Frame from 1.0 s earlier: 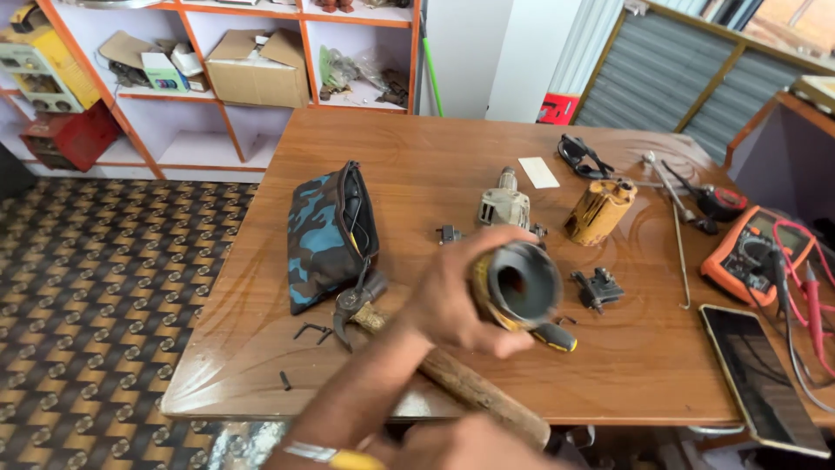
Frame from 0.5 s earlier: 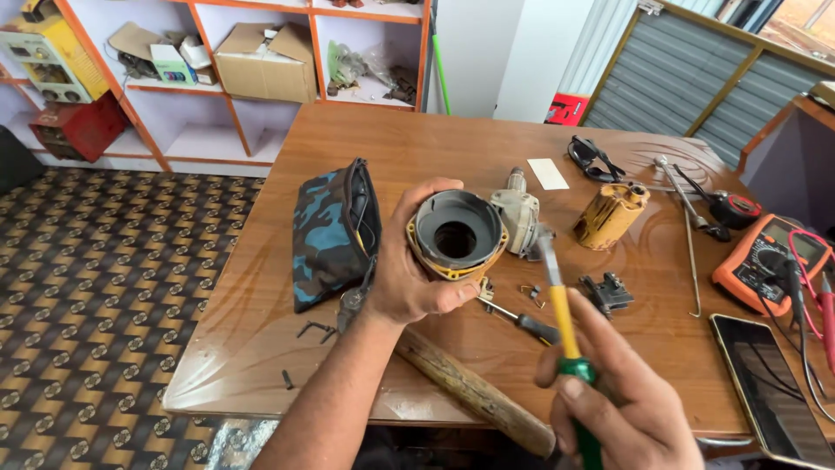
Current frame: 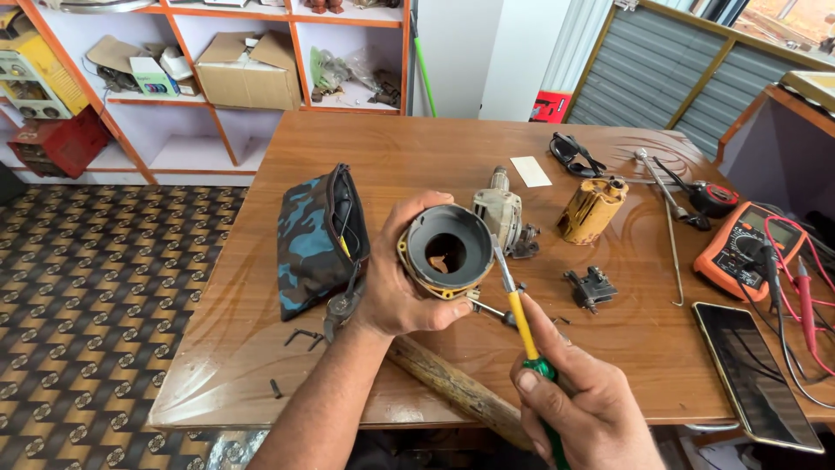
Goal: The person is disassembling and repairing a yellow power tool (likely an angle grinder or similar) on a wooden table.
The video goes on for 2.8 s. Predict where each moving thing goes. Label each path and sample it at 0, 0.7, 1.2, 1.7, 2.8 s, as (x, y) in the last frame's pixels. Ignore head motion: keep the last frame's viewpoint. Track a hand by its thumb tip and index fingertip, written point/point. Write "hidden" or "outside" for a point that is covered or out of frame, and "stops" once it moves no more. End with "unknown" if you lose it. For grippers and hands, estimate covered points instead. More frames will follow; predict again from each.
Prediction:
yellow cylindrical motor housing: (444, 256) (430, 265) (440, 256) (453, 269) (471, 276)
green and yellow flathead screwdriver: (531, 351) (515, 339) (499, 249) (521, 256) (707, 320)
dark gray plastic baffle ring: (449, 245) (412, 251) (450, 252) (475, 262) (665, 300)
left hand: (457, 304)/(446, 200) (447, 302)/(423, 213) (481, 288)/(438, 206) (481, 314)/(455, 219) (491, 310)/(474, 235)
right hand: (521, 383)/(526, 309) (498, 376)/(494, 291) (434, 307)/(483, 243) (457, 313)/(492, 247) (651, 330)/(716, 290)

